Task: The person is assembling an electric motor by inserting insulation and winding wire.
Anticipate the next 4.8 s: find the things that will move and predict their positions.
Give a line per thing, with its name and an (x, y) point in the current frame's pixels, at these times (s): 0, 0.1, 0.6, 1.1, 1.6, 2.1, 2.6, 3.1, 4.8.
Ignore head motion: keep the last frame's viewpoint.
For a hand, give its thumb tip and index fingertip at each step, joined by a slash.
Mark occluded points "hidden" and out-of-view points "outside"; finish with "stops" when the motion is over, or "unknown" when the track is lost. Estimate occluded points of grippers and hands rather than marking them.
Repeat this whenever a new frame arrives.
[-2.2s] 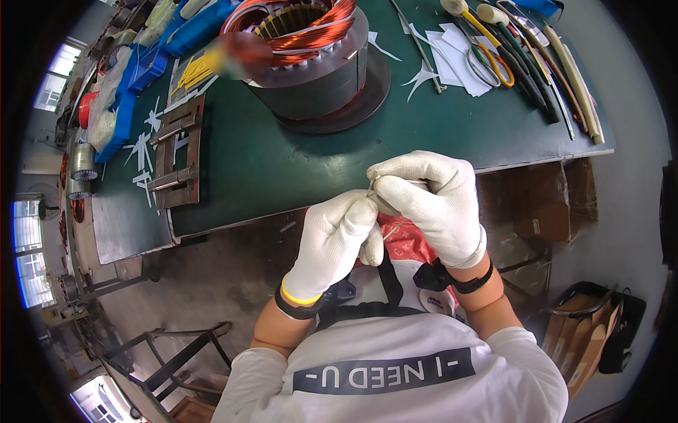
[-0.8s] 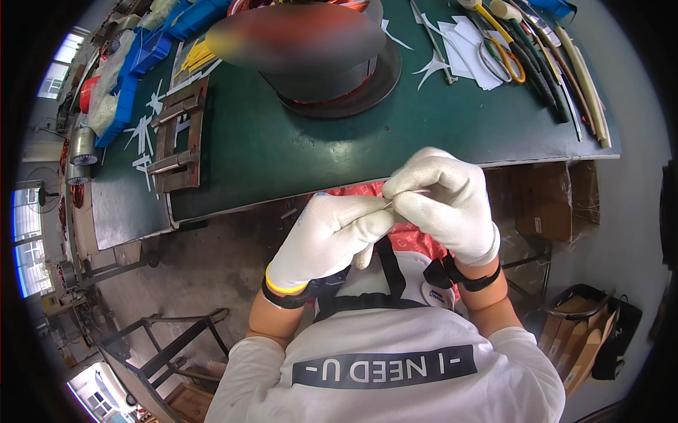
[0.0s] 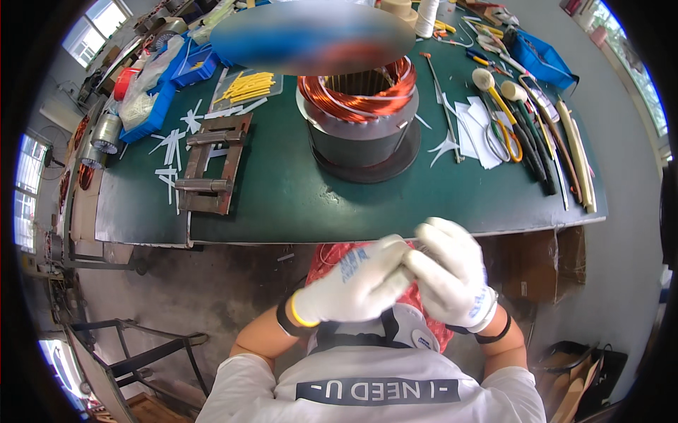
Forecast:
white lacing cord: (397, 251) (397, 250) (396, 245) (379, 275) (375, 254) (444, 235) (431, 240) (409, 217) (399, 268)
left hand: (408, 277)/(417, 263) (402, 298)/(413, 271) (281, 271)/(288, 267) (143, 275)/(143, 273) (352, 263)/(356, 252) (302, 227)/(310, 237) (406, 238)/(411, 241) (368, 237)/(385, 257) (375, 265)/(358, 257)
right hand: (420, 286)/(411, 262) (407, 280)/(393, 256) (541, 206)/(539, 199) (623, 217)/(627, 207) (417, 275)/(420, 228) (595, 240)/(588, 235) (421, 269)/(426, 214) (457, 214)/(452, 206) (411, 286)/(406, 278)

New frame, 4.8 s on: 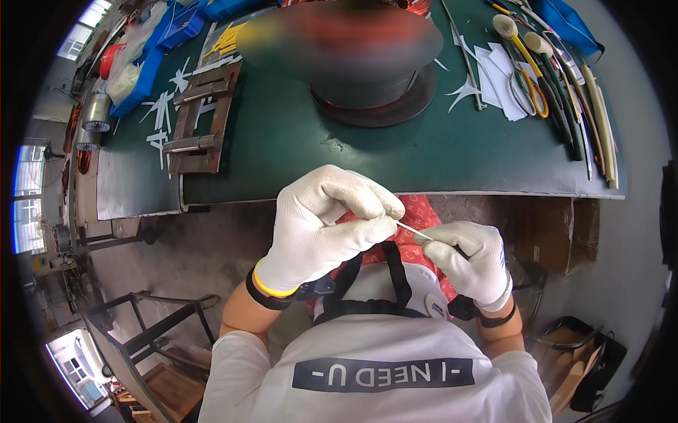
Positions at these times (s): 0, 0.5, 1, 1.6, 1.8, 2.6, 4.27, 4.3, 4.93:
white lacing cord: (412, 229) (402, 208) (499, 150) (461, 192) (458, 187) (430, 168) (433, 175) stops
pink lighter: hidden hidden hidden (555, 53) (583, 67) (442, 149) (448, 159) stops
left hand: (384, 227)/(363, 217) (347, 188)/(344, 180) (448, 161)/(443, 170) (451, 172)/(449, 173) (449, 171)/(448, 167) (396, 108)/(405, 134) (420, 128)/(424, 151) stops
right hand: (425, 250)/(420, 240) (444, 241)/(443, 230) (539, 93)/(538, 85) (555, 58)/(559, 54) (582, 55)/(574, 43) (421, 150)/(442, 149) (436, 154)/(451, 141) (436, 155)/(451, 142) (435, 160)/(453, 147)

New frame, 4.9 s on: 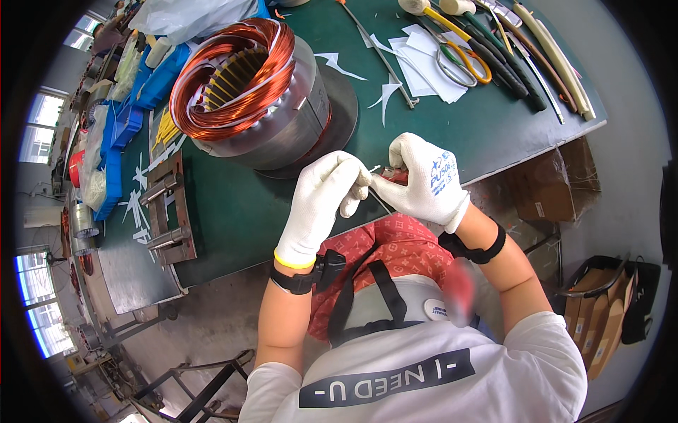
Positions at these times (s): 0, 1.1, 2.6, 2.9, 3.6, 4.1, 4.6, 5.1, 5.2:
white lacing cord: (378, 201) (378, 201) (379, 201) (379, 202) (440, 208) (318, 92) (329, 196) (314, 281) (259, 159)
pink lighter: (395, 176) (396, 176) (396, 176) (396, 177) (425, 116) (441, 80) stops
left hand: (353, 161)/(362, 180) (356, 165)/(367, 182) (359, 166)/(369, 185) (359, 166)/(369, 185) (402, 180)/(406, 180) (255, 158)/(225, 89) (258, 168)/(259, 80) (370, 199)/(319, 62) (392, 256)/(354, 139)
right hand: (381, 180)/(394, 161) (386, 175)/(402, 168) (388, 176)/(402, 168) (387, 179)/(398, 167) (422, 66)/(440, 52) (373, 131)/(332, 108) (284, 138)/(280, 122) (357, 111)/(349, 17) (423, 171)/(374, 102)

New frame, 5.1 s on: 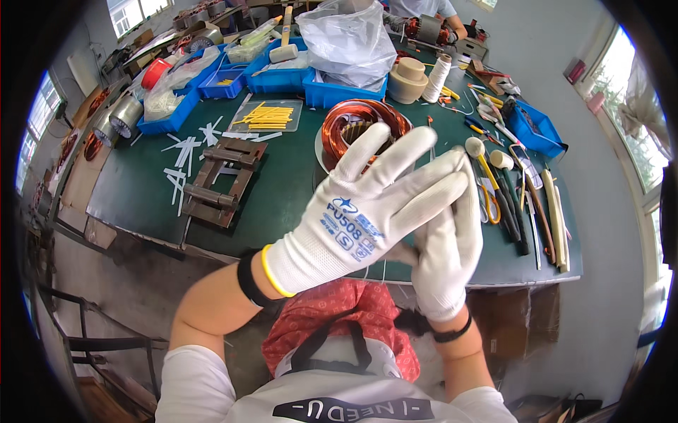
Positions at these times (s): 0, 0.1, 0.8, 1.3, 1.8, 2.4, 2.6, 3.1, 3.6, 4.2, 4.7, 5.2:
white lacing cord: (383, 270) (391, 194) (280, 226) (271, 237) (324, 219) (324, 219) (335, 190) (342, 234) (350, 216) (378, 178) (377, 188) (393, 199)
left hand: (413, 251)/(441, 172) (407, 292)/(423, 214) (211, 326)/(214, 324) (204, 343)/(203, 343) (327, 118)/(348, 114) (300, 108)/(305, 102) (331, 195)/(329, 191) (319, 311)/(321, 308) (330, 238)/(337, 228) (358, 215)/(376, 198) (372, 208)/(373, 208) (379, 198)/(366, 159)
right hand: (445, 201)/(457, 156) (454, 242)/(442, 202) (473, 273)/(468, 269) (494, 276)/(490, 260) (455, 240)/(455, 227) (456, 239)/(457, 229) (455, 239)/(456, 228) (413, 267)/(415, 250) (375, 246)/(384, 231) (385, 193)/(381, 185) (384, 222)/(383, 204) (416, 250)/(409, 240)

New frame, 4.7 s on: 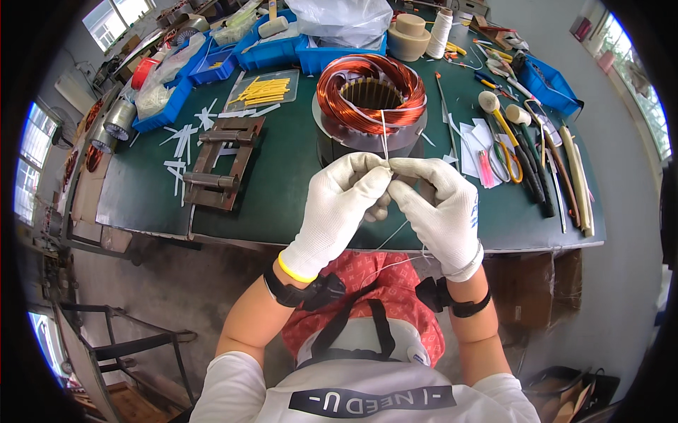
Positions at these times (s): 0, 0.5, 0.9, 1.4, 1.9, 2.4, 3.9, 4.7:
white lacing cord: (386, 148) (405, 159) (415, 189) (402, 162) (400, 172) (401, 163) (389, 179) (402, 170)
left hand: (381, 171)/(384, 171) (389, 157)/(368, 114) (399, 149)/(392, 91) (388, 140)/(399, 126) (390, 145)/(397, 132) (391, 146)/(405, 131) (388, 145)/(396, 105) (393, 139)/(398, 134)
right hand: (397, 186)/(394, 166) (436, 215)/(427, 205) (433, 256)/(412, 234) (458, 197)/(455, 181) (548, 129)/(547, 125) (553, 113)/(548, 104) (457, 186)/(442, 167) (440, 212)/(416, 208)

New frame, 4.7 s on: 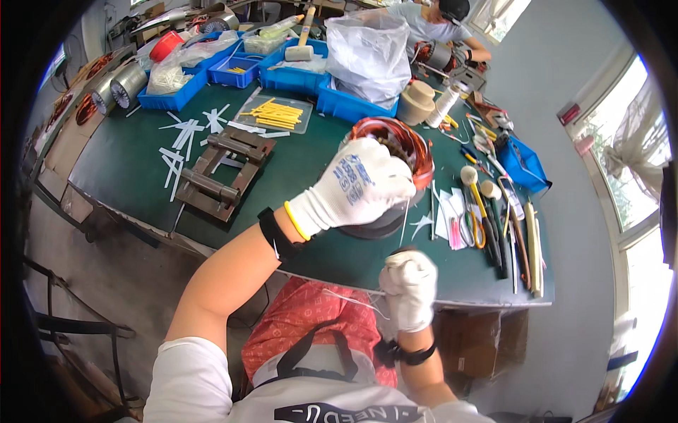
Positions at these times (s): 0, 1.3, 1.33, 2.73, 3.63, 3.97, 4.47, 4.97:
white lacing cord: (405, 224) (384, 236) (384, 235) (405, 249) (405, 237) (402, 256) (400, 240) (402, 213)
left hand: (397, 197)/(404, 194) (378, 188)/(398, 164) (375, 188)/(394, 163) (373, 193)/(394, 194) (384, 193)/(400, 194) (375, 195)/(393, 192) stops
right hand: (431, 262)/(409, 256) (399, 211)/(410, 190) (399, 212)/(412, 191) (415, 389)/(412, 387) (401, 258)/(426, 238) (420, 359)/(420, 360) (418, 274)/(418, 262) (419, 228)/(395, 234)

